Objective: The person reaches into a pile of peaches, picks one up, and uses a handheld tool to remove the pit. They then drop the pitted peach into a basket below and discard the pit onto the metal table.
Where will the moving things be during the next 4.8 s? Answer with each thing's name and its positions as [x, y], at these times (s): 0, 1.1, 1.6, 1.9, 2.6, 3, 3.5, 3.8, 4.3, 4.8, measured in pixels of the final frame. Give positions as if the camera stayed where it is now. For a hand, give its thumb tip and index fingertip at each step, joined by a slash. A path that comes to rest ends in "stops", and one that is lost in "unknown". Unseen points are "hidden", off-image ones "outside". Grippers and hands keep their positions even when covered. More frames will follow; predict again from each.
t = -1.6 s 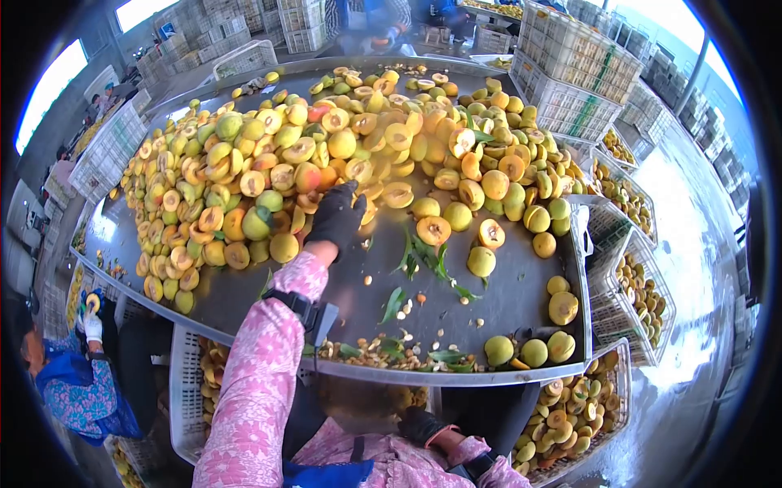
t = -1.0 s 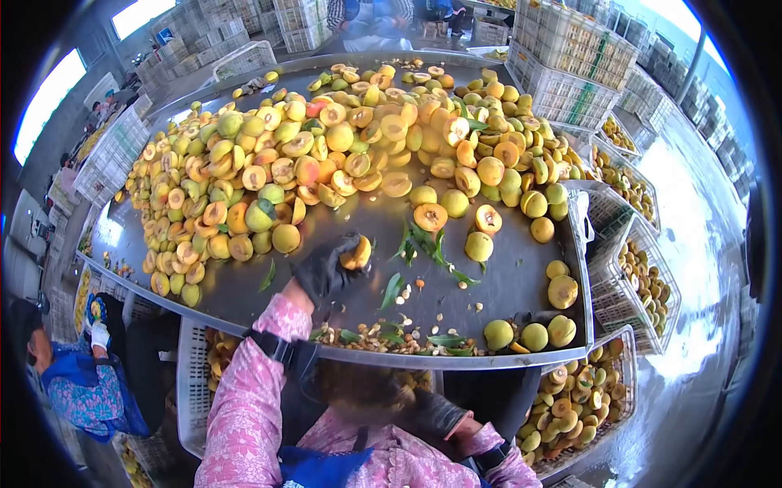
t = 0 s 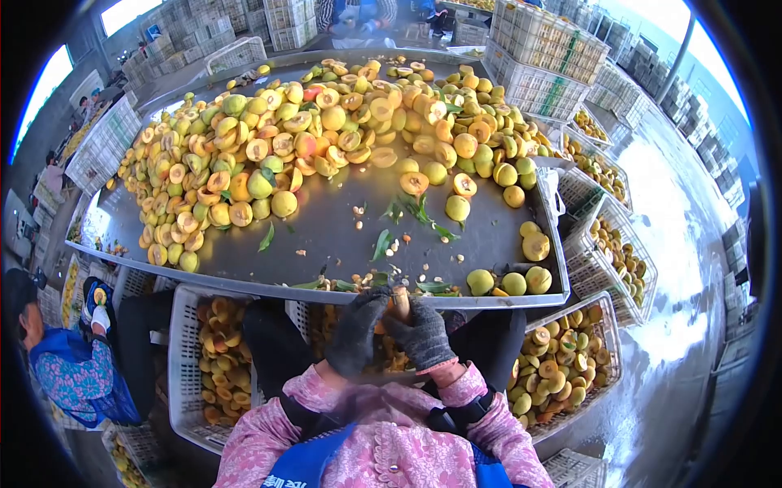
wooden-handled pitting tool: [401, 301] [378, 328] [373, 336] [370, 346] [378, 355] [398, 360] [402, 352] [404, 348] [387, 311] [398, 306]
yellow peach half: [385, 317] [364, 320] [365, 325] [365, 330] [356, 324] hidden hidden hidden hidden hidden
yellow peach half: [283, 204] [283, 204] [283, 204] [283, 204] [283, 204] [283, 204] [286, 193] [290, 221] [350, 290] [353, 311]
left hand: [382, 320]/[387, 298] [371, 318]/[368, 296] [356, 307]/[372, 298] [355, 307]/[375, 311] [354, 317]/[360, 306] [245, 306]/[240, 297] [303, 194]/[281, 182] [291, 212]/[301, 205] [354, 296]/[357, 268] [374, 321]/[369, 290]
right hand: [384, 320]/[397, 311] [379, 357]/[382, 339] [366, 364]/[364, 340] [367, 371]/[366, 359] [383, 371]/[368, 360] [396, 378]/[391, 365] [406, 372]/[406, 366] [404, 364]/[399, 356] [376, 330]/[376, 314] [384, 332]/[388, 314]

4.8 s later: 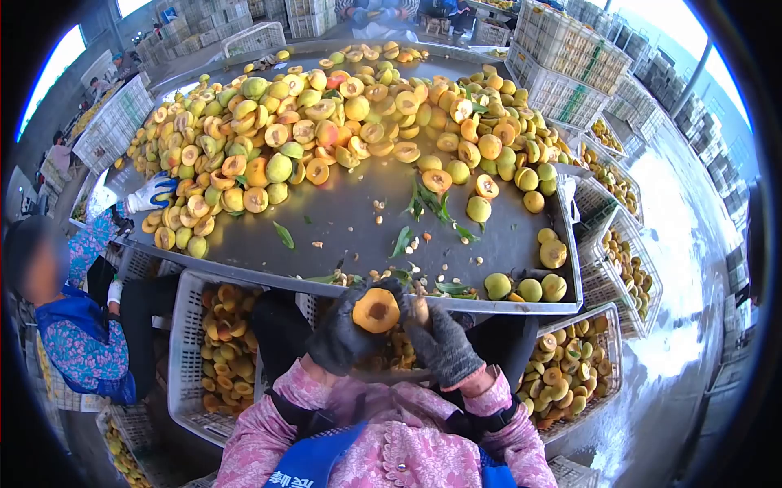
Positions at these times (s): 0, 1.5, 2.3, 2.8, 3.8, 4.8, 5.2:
wooden-handled pitting tool: [420, 307] [389, 344] [381, 347] [380, 341] [395, 343] [446, 316] [468, 303]
yellow peach half: [375, 310] [384, 328] [380, 327] [380, 325] hidden hidden hidden
yellow peach half: [436, 181] [436, 181] [436, 181] [436, 181] [436, 181] [414, 232] [438, 304]
bunch of green leaves: [430, 204] [430, 204] [430, 204] [430, 204] [430, 204] [445, 245] [443, 250]
left hand: [397, 322]/[394, 290] [387, 321]/[396, 310] [375, 315]/[387, 310] [366, 307]/[383, 304] [231, 282]/[225, 273] [423, 234]/[426, 228] [440, 302]/[442, 287]
right hand: [404, 333]/[409, 315] [395, 385]/[373, 365] [371, 366]/[372, 363] [382, 359]/[378, 363] [400, 370]/[391, 357] [390, 358]/[383, 344] [455, 328]/[444, 306]

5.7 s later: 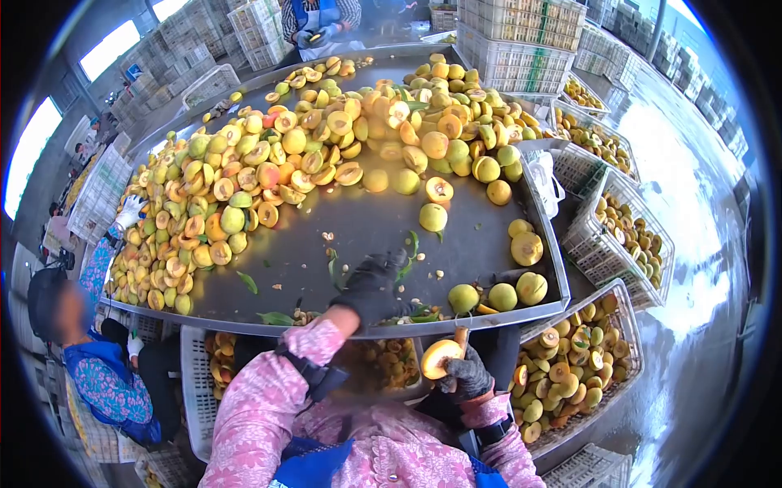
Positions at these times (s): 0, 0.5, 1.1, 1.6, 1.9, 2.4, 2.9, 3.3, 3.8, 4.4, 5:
wooden-handled pitting tool: [461, 339] [452, 338] [451, 340] [450, 340] [449, 340] [450, 341] [448, 342] [449, 345] [407, 357] [364, 347] [346, 383]
yellow peach half: [441, 359] [432, 359] [432, 358] [427, 360] [428, 360] [429, 360] [425, 361] [426, 365] [381, 373] [346, 384] [318, 370]
bunch of green leaves: [403, 262] [326, 274] [321, 318] hidden hidden hidden hidden hidden hidden hidden hidden
green leaf: hidden [397, 288] [397, 288] [397, 288] [397, 288] [397, 288] [397, 288] [357, 294] hidden hidden hidden
left hand: [402, 293]/[396, 254] [322, 280]/[321, 263] [325, 327]/[329, 315] [273, 314]/[260, 306] [336, 316]/[320, 287] [356, 289]/[352, 280] [382, 279]/[385, 264] [369, 312]/[366, 302] [358, 361]/[370, 342] [361, 395]/[361, 367] [308, 353]/[332, 339]
right hand: [450, 364]/[437, 351] [442, 362]/[429, 349] [439, 362]/[429, 346] [437, 366]/[428, 351] [436, 364]/[427, 349] [437, 363]/[427, 344] [434, 368]/[426, 346] [434, 368]/[426, 347] [391, 376]/[385, 356] [358, 371]/[360, 350] [348, 410]/[346, 393]

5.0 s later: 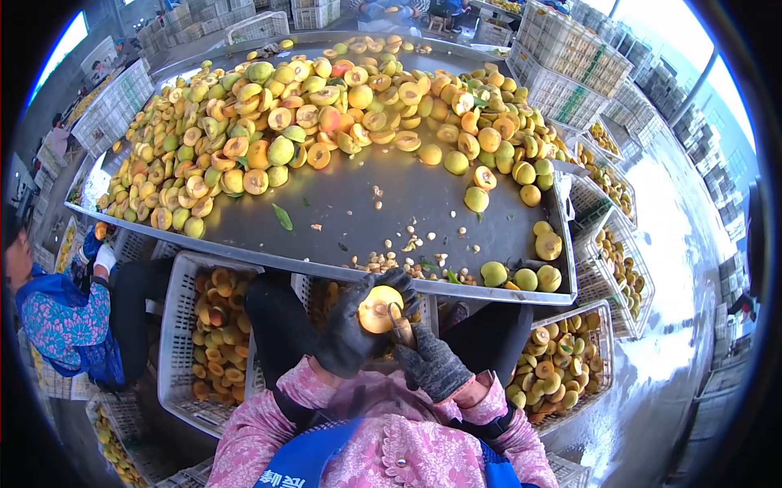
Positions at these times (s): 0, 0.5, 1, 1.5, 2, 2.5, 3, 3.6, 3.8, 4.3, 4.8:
wooden-handled pitting tool: [401, 327] [395, 324] [388, 334] [382, 330] [379, 326] [390, 336] [391, 331] [531, 205] [556, 164] [551, 129] [509, 144]
yellow peach half: [380, 309] [385, 312] [384, 318] [376, 312] [379, 309] [377, 313] [223, 300] hidden hidden hidden hidden
left hand: [376, 288]/[398, 279] [375, 291]/[399, 282] [385, 314]/[391, 299] [362, 288]/[386, 284] [367, 286]/[390, 283] [386, 306]/[391, 293] [227, 289]/[227, 280] [427, 181]/[426, 161] [491, 155]/[487, 136] [530, 131]/[524, 117] [502, 148]/[500, 143]
right hand: [400, 355]/[397, 338] [385, 363]/[381, 324] [382, 363]/[371, 360] [379, 346]/[376, 350] [381, 340]/[374, 344] [390, 352]/[381, 350] [390, 351]/[382, 329] [519, 213]/[520, 210] [545, 176]/[549, 171] [546, 138]/[549, 137] [512, 153]/[514, 148]

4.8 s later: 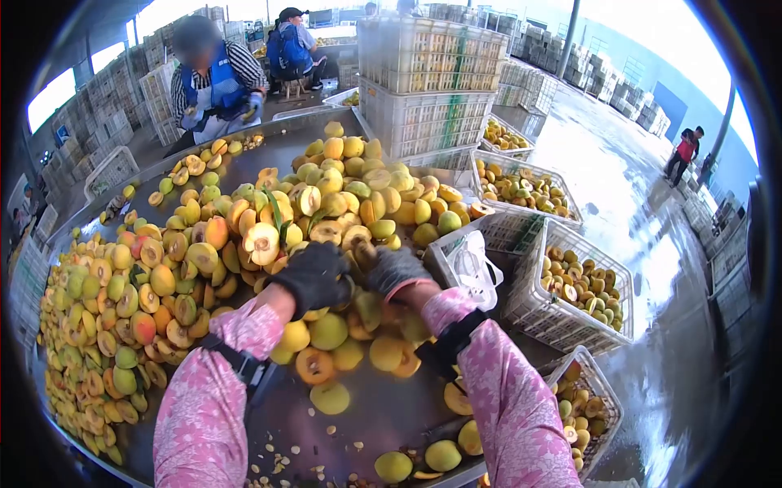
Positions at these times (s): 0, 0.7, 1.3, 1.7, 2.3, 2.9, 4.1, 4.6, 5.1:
wooden-handled pitting tool: [364, 254] [390, 281] [386, 313] [284, 363] outside outside outside outside outside
yellow peach half: hidden [374, 342] [359, 335] [282, 360] outside outside outside outside outside
left hand: [343, 286]/[340, 276] [239, 387]/[237, 371] [349, 404]/[354, 382] [267, 419]/[255, 395] outside outside outside outside outside
right hand: [370, 268]/[375, 252] [381, 309]/[387, 289] [377, 323]/[382, 309] [280, 391]/[290, 366] outside outside outside outside outside

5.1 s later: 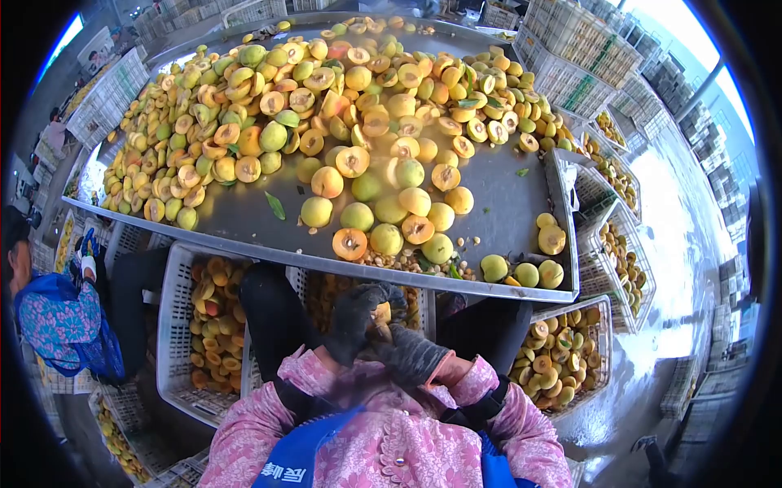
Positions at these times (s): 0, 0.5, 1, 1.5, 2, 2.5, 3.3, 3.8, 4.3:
wooden-handled pitting tool: [381, 327] [383, 326] [395, 322] [407, 317] [419, 313] [384, 319] [375, 323] [373, 337] [364, 341]
orange peach half: [349, 244] [349, 244] [349, 244] [359, 239] [341, 265] [362, 308] [365, 319] [360, 326] [361, 326]
left hand: [381, 299]/[390, 297] [384, 296]/[390, 288] [222, 273]/[217, 267] [367, 244]/[353, 225] [327, 237]/[362, 231] [347, 281]/[379, 274] [359, 301]/[379, 295] [358, 308]/[374, 301] [345, 294]/[374, 300]
right hand: [372, 355]/[372, 347] [386, 349]/[376, 348] [392, 357]/[388, 350] [407, 354]/[405, 346] [416, 341]/[411, 322] [383, 347]/[385, 331] [372, 351]/[366, 341] [366, 358]/[363, 350] [370, 362]/[356, 358]

